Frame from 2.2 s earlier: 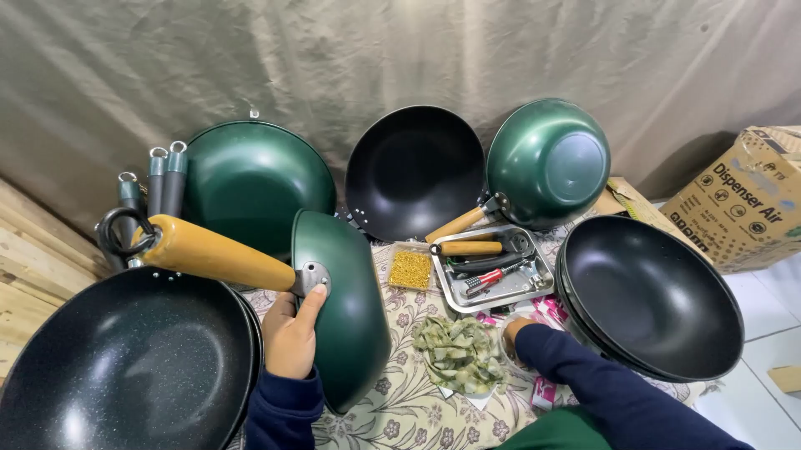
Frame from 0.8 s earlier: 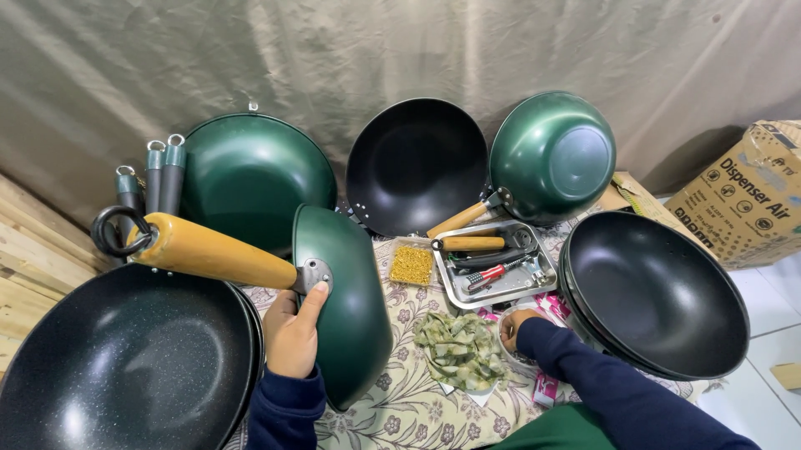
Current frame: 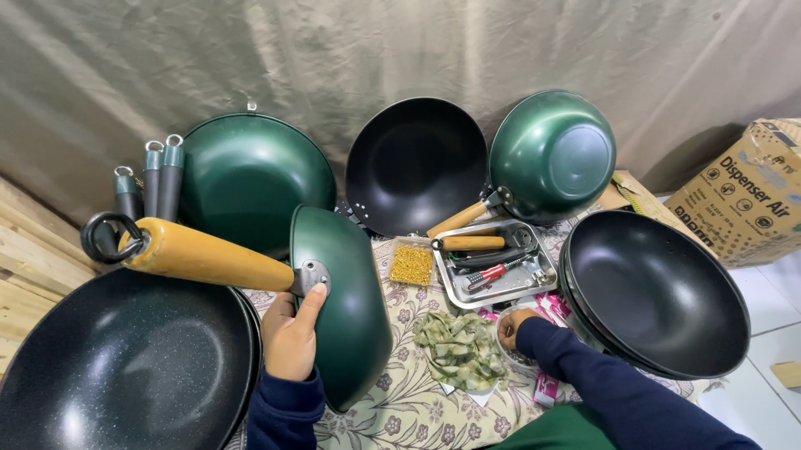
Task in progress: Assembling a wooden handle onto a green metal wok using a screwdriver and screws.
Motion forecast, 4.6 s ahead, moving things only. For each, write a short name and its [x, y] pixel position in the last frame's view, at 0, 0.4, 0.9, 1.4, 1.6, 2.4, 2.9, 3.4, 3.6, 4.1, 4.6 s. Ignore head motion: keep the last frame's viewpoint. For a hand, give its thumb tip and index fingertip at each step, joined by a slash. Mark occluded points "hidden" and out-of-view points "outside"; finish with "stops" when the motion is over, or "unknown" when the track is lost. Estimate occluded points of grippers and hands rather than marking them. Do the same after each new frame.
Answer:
green metal wok: [348, 307] [349, 308] [348, 309] [347, 309] [346, 310] [349, 307] [367, 308] [371, 313] stops
wooden handle with black hanging loop: [210, 257] [214, 257] [212, 258] [212, 259] [214, 257] [227, 264] [288, 266] [307, 274] stops
left hand: [317, 293]/[317, 295] [318, 292]/[318, 293] [318, 293]/[319, 297] [316, 293]/[318, 296] [317, 294]/[316, 292] [322, 295]/[323, 296] [352, 299]/[354, 298] [360, 305]/[362, 306] stops
right hand: [507, 342]/[506, 341] [507, 344]/[506, 342] [507, 345]/[499, 325] [498, 339]/[496, 329] [498, 340]/[496, 334] [503, 321]/[506, 318] [379, 299]/[377, 290] [373, 298]/[373, 294] [373, 299]/[374, 297] [372, 297]/[366, 289] [373, 299]/[374, 288]

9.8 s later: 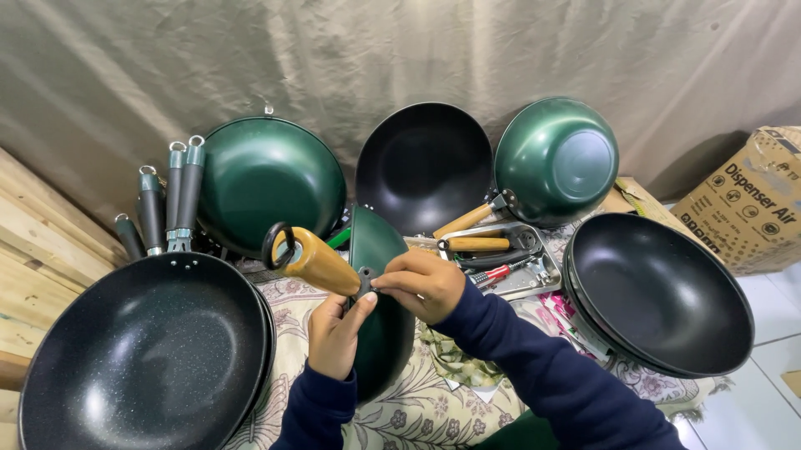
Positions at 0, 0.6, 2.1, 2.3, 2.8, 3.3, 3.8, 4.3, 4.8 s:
green metal wok: [380, 307] [382, 307] [381, 307] [383, 308] [384, 307] [376, 300] [365, 300] [367, 298] [371, 304]
wooden handle with black hanging loop: [322, 264] [326, 265] [325, 264] [328, 268] [327, 264] [295, 258] [252, 243] [282, 231] [308, 247]
small silver nut: [373, 286] [373, 288] [375, 287] [376, 290] [377, 288] [367, 285] [348, 276] [358, 275] [367, 292]
left hand: [369, 300]/[373, 299] [370, 302]/[375, 295] [368, 294]/[374, 299] [369, 295]/[374, 306] [372, 295]/[375, 301] [358, 292]/[360, 296] [336, 284]/[340, 291] [357, 275]/[342, 311] [367, 285]/[348, 318]
right hand: [387, 288]/[376, 282] [388, 291]/[378, 283] [383, 293]/[387, 287] [384, 294]/[380, 287] [386, 293]/[391, 291] [451, 278]/[448, 266] [531, 357]/[511, 339] [516, 354]/[511, 351] [507, 327]/[505, 322]

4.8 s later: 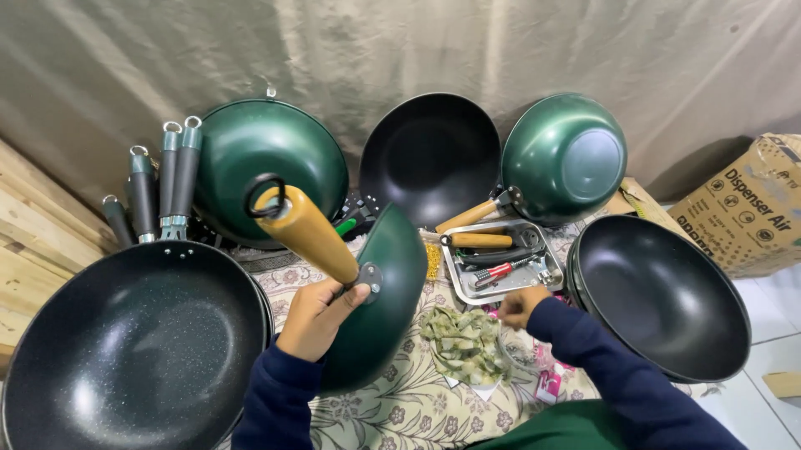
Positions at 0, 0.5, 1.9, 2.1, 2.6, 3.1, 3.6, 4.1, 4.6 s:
green metal wok: [378, 300] [390, 330] [401, 341] [401, 337] [387, 307] [373, 299] stops
wooden handle with black hanging loop: [314, 239] [363, 276] [372, 305] [366, 296] [321, 256] [271, 236] [268, 232] [280, 239] [292, 244]
small silver nut: [374, 288] [395, 321] [400, 335] [397, 329] [382, 297] [363, 277] [364, 274] [363, 280] [365, 280]
small silver screw: [497, 315] [390, 236] hidden hidden hidden hidden hidden hidden hidden
left hand: [375, 281]/[354, 315] [389, 323]/[375, 336] [389, 338]/[389, 331] [386, 337]/[386, 331] [374, 296]/[374, 312] [351, 287]/[356, 280] [352, 284]/[356, 279] [362, 280]/[358, 300] [362, 278]/[361, 300]
right hand: [506, 324]/[505, 318] [408, 239]/[402, 230] [391, 298]/[376, 299] [387, 290]/[354, 283] [459, 251]/[453, 234] [532, 343]/[522, 328] [515, 349]/[497, 340] [502, 338]/[504, 335] [464, 306]/[471, 302]

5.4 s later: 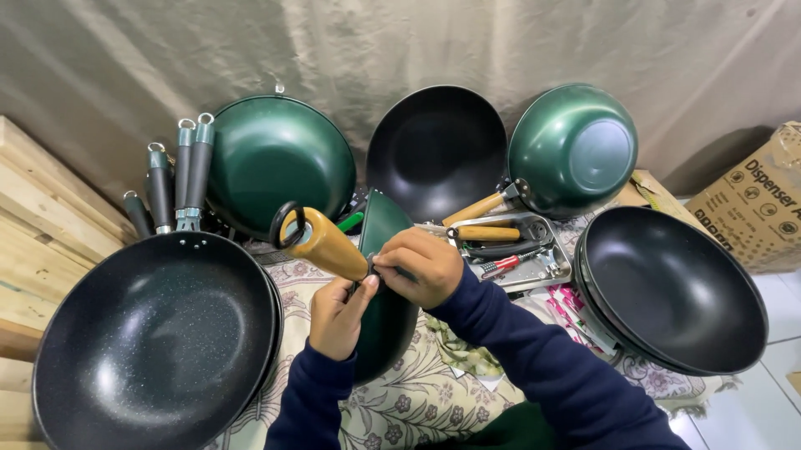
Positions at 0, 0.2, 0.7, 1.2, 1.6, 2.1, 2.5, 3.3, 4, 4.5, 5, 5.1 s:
wooden handle with black hanging loop: [329, 246] [334, 250] [353, 253] [355, 252] [354, 250] [355, 252] [351, 249] [354, 246] [346, 244] [349, 245] stops
left hand: [374, 280]/[373, 300] [378, 282]/[374, 303] [387, 282]/[385, 305] [389, 281]/[382, 305] [390, 278]/[383, 303] [392, 281]/[382, 304] [391, 280]/[380, 307] [394, 284]/[384, 295] [391, 300]/[378, 284] [392, 299]/[379, 285] [400, 302]/[382, 281] [399, 303]/[383, 280]
right hand: [377, 257]/[381, 263] [378, 256]/[382, 261] [386, 259]/[385, 259] [390, 258]/[381, 250] [384, 261]/[388, 256] [412, 252]/[394, 255] [400, 266]/[398, 262] [386, 260]/[391, 256] [386, 258]/[386, 260] [389, 260]/[389, 258] stops

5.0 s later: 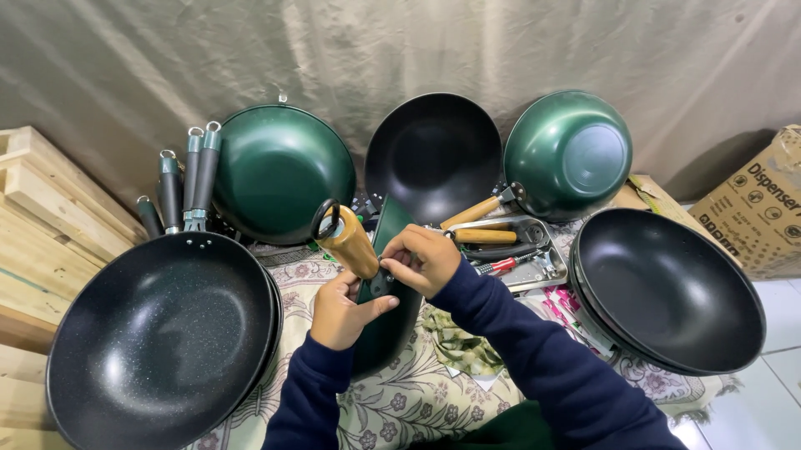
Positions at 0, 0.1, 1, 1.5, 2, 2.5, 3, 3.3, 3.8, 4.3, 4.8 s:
green metal wok: [393, 294] [394, 294] [388, 294] [393, 296] [398, 285] [398, 282] [400, 288] [399, 291] [400, 306] [395, 324] [399, 322]
wooden handle with black hanging loop: [352, 245] [352, 245] [352, 227] [369, 230] [359, 222] [366, 219] [377, 229] [375, 235] [409, 259] [419, 271] [418, 273]
left hand: [395, 301]/[379, 282] [395, 302]/[380, 280] [375, 292]/[375, 283] [382, 292]/[382, 288] [381, 286]/[380, 284] [386, 283]/[384, 284] [388, 290]/[382, 295] [384, 294]/[377, 302] [393, 311]/[384, 318] [391, 322]/[385, 324] [391, 323]/[384, 323]
right hand: [383, 260]/[386, 256] [384, 259]/[387, 256] [386, 254]/[388, 249] [393, 259]/[395, 254] [515, 313]/[518, 310] [521, 351]/[516, 342] [514, 345]/[517, 341] [527, 338]/[528, 330] [410, 225]/[402, 220] [396, 281]/[385, 300] [395, 286]/[384, 298]

